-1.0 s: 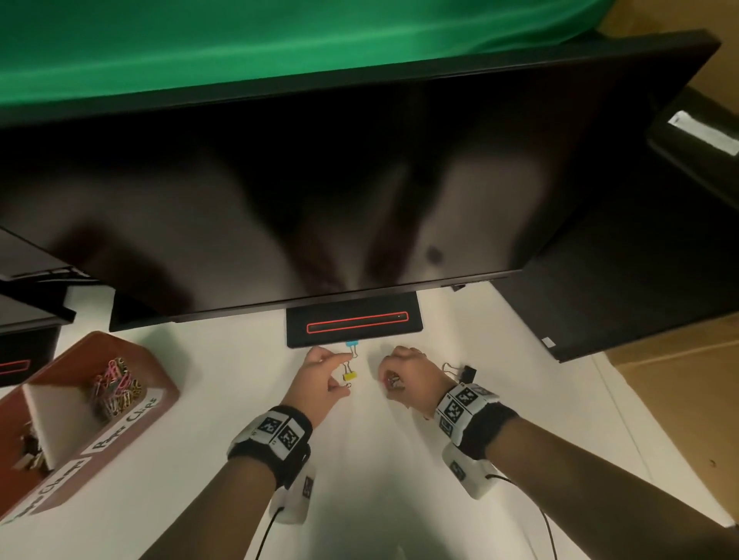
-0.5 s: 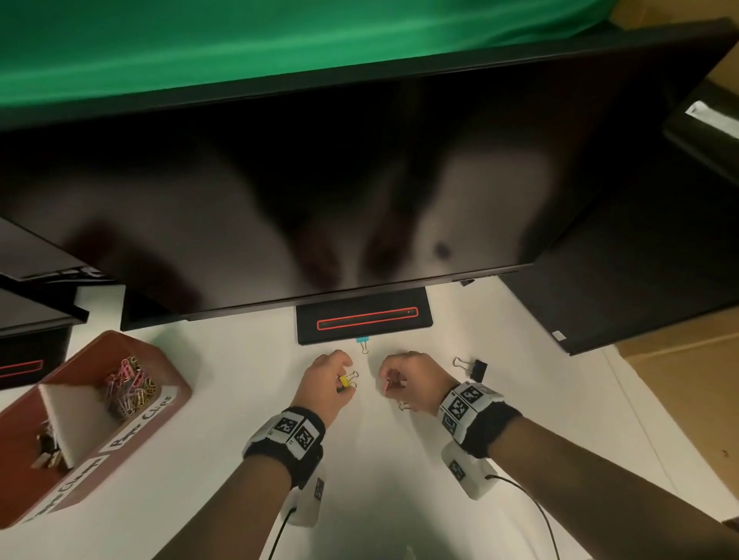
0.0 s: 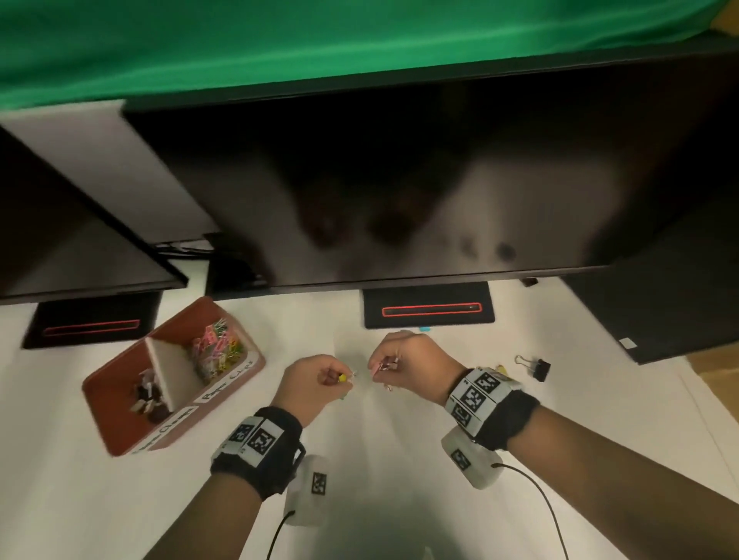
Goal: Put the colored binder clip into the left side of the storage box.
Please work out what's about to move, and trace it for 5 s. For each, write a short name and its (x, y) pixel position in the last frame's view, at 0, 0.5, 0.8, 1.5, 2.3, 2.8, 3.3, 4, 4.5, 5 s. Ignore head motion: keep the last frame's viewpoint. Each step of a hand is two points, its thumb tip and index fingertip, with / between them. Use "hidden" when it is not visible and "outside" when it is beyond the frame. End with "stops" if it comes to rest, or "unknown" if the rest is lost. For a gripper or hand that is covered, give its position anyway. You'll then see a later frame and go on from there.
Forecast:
small binder clips with silver handles: (389, 364) (103, 407) hidden hidden hidden hidden hidden hidden hidden hidden
teal binder clip: (425, 329) (425, 329) (425, 329) (426, 349) (427, 373) (449, 385) (467, 397) (436, 390) (432, 391) (413, 402)
large black binder clip: (538, 368) (538, 368) (538, 368) (533, 370) (501, 368) (506, 363) (530, 375) hidden hidden hidden
pink binder clip: hidden (504, 396) (504, 396) (504, 396) (504, 396) (504, 396) (504, 396) (508, 396) (494, 399) (481, 402)
blue binder clip: hidden (491, 383) (491, 383) (491, 383) (491, 383) (502, 378) (514, 374) (527, 385) (506, 391) (497, 391)
left hand: (348, 388)/(351, 380) (88, 382)/(110, 385) (142, 357)/(155, 354) (435, 366)/(436, 328) (444, 377)/(435, 363) (459, 392)/(459, 384) (479, 402)/(475, 391) (444, 403)/(447, 390) (440, 400)/(437, 389) (421, 412)/(420, 408)
right hand: (374, 374)/(369, 369) (97, 395)/(100, 375) (183, 387)/(179, 380) (538, 379)/(516, 351) (497, 382)/(482, 353) (502, 372)/(493, 358) (524, 380)/(507, 365) (527, 392)/(513, 381) (504, 397)/(496, 394) (489, 401)/(488, 394)

